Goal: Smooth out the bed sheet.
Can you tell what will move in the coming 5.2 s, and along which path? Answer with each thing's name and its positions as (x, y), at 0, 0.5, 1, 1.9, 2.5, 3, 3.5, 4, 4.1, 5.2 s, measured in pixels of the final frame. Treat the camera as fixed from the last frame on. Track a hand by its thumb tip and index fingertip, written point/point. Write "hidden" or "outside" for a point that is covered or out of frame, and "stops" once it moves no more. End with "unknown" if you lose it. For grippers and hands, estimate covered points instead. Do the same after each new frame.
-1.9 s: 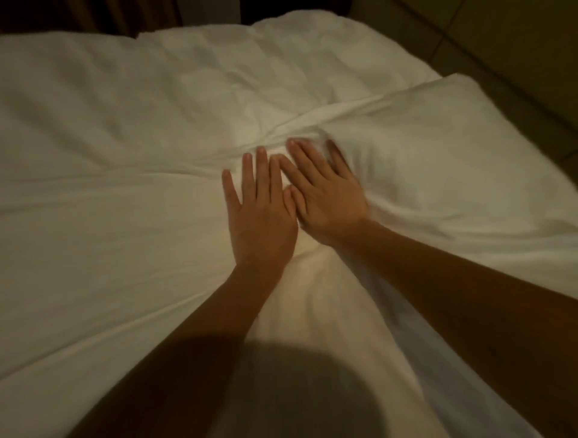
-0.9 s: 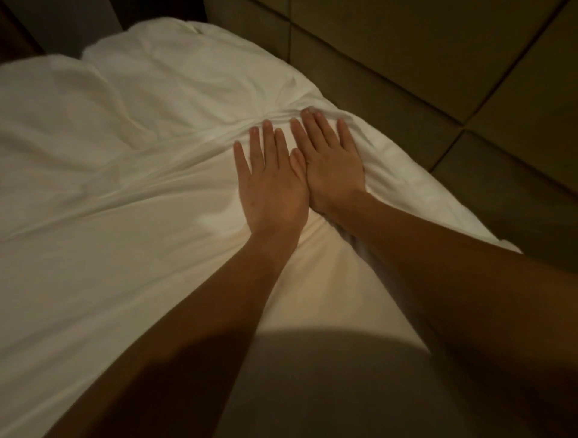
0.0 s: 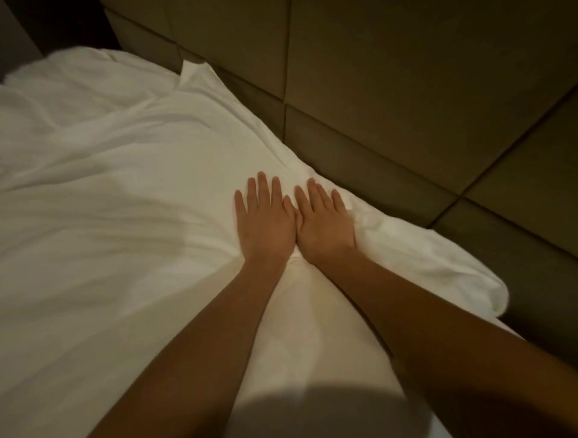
white duvet: (108, 271) (121, 275) (175, 248) (163, 288) (162, 319) (184, 299) (193, 297) (172, 304) (149, 316) outside
left hand: (285, 201)/(271, 174) (340, 247)/(357, 203) (360, 211)/(359, 211) (374, 282)/(354, 247) (448, 338)/(404, 294) (470, 359)/(424, 312) (477, 350)/(429, 314) (467, 364)/(422, 308) (461, 371)/(434, 343) (151, 429)/(152, 375)
right hand: (295, 210)/(299, 182) (361, 250)/(376, 217) (378, 259)/(384, 243) (377, 266)/(389, 238) (491, 291)/(474, 284) (484, 265)/(471, 265) (500, 292)/(484, 289) (417, 291)/(410, 265) (420, 280)/(419, 260) (276, 369)/(283, 327)

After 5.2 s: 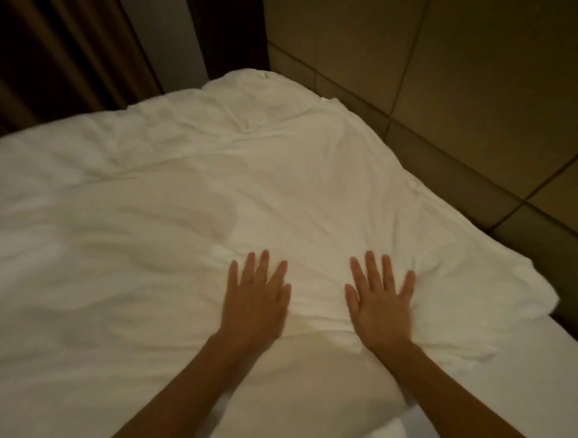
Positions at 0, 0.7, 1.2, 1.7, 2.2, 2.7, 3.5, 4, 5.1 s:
white duvet: (172, 244) (0, 308) outside outside outside outside outside outside outside
left hand: (282, 287)/(280, 268) (54, 402)/(57, 372) outside/(12, 412) outside outside outside outside outside unknown
right hand: (353, 288)/(359, 270) (208, 347)/(226, 304) (60, 429)/(106, 363) outside outside outside outside outside outside

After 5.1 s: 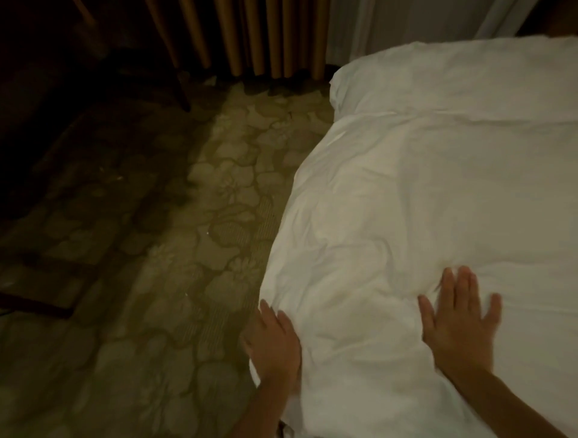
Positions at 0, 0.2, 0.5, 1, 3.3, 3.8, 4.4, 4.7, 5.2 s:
white duvet: (461, 217) (461, 217) (449, 235) (410, 313) (478, 207) (459, 131) (448, 86) (450, 83) (456, 83)
left hand: (280, 312)/(268, 308) (268, 326)/(257, 329) (286, 361)/(282, 370) (241, 353)/(255, 348) (308, 218)/(305, 215) (337, 141)/(337, 139) (348, 76)/(343, 77) (360, 66)/(356, 79) (375, 88)/(372, 95)
right hand: (426, 299)/(453, 280) (432, 292)/(459, 273) (404, 296)/(440, 282) (331, 331)/(369, 311) (340, 223)/(348, 206) (350, 151)/(363, 142) (376, 76)/(383, 78) (389, 61)/(394, 72) (382, 70)/(386, 84)

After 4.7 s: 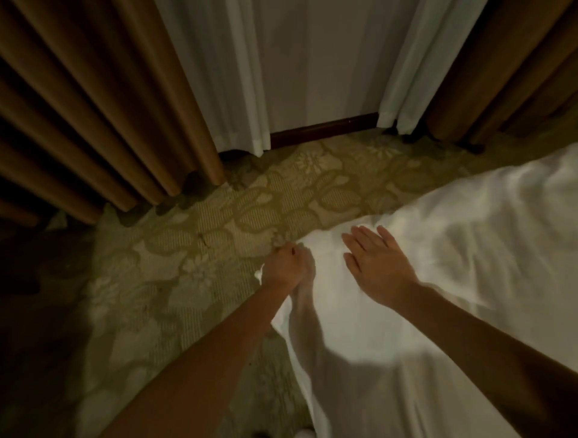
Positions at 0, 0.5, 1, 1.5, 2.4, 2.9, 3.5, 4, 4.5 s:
white duvet: (479, 307) (465, 267) (457, 268) (465, 254) (502, 249) (562, 384) outside hidden hidden
left hand: (295, 246)/(294, 254) (322, 239)/(318, 239) (327, 233)/(323, 243) (325, 210)/(337, 183) (336, 229)/(337, 215) (345, 258)/(335, 257) outside outside unknown
right hand: (350, 257)/(355, 250) (331, 240)/(343, 252) (324, 230)/(333, 207) (333, 247)/(335, 228) (351, 211)/(357, 202) (391, 272)/(388, 257) outside outside unknown

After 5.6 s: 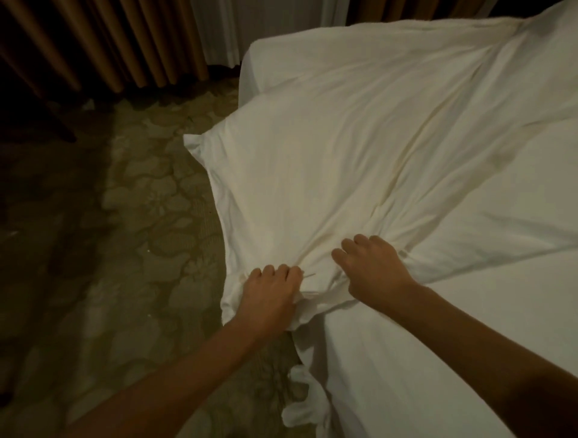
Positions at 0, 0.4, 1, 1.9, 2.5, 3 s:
white duvet: (424, 154) (408, 154) (390, 160) (338, 163) (295, 141) (291, 135)
left hand: (285, 307)/(289, 285) (242, 257)/(237, 255) (270, 321)/(271, 309) (253, 290)/(253, 291) (208, 147)/(213, 162) (228, 123)/(232, 143)
right hand: (370, 296)/(352, 274) (327, 266)/(314, 257) (320, 272)/(317, 270) (259, 280)/(264, 264) (216, 174)/(219, 176) (208, 164)/(226, 139)

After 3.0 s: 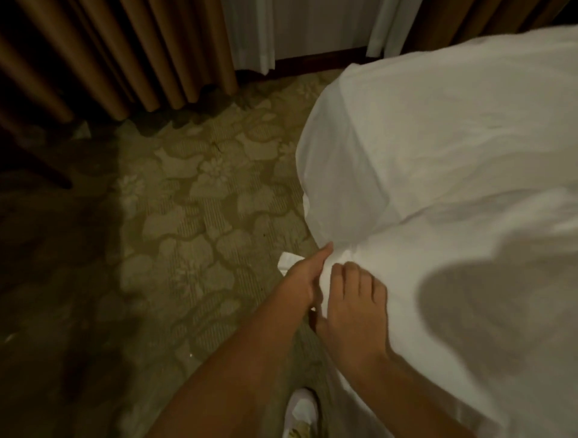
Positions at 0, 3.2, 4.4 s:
white duvet: (488, 307) (517, 285) outside
left hand: (337, 244)/(336, 263) (317, 267)/(332, 281) outside
right hand: (316, 325)/(341, 278) (359, 324)/(357, 327) outside

